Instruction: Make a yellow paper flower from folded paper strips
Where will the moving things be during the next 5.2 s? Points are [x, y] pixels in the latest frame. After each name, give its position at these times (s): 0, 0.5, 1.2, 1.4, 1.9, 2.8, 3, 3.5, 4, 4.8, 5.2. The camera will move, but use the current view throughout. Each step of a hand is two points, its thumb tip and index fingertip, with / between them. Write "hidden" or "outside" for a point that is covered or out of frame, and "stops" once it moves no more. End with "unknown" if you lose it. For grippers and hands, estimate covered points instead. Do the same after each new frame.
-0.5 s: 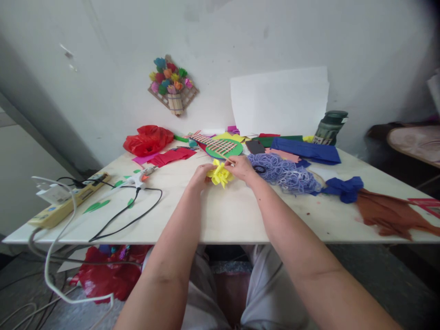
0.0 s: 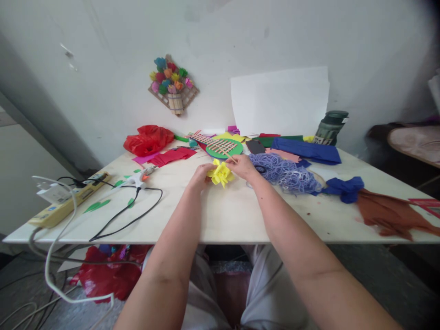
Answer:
right hand: [227, 165]/[225, 163] [227, 166]/[226, 166] [228, 161]/[228, 165] [230, 155]/[227, 161] [225, 163]/[224, 165] [225, 165]/[222, 163] [224, 165]/[221, 164] [226, 164]/[221, 163] [223, 165]/[220, 163] stops

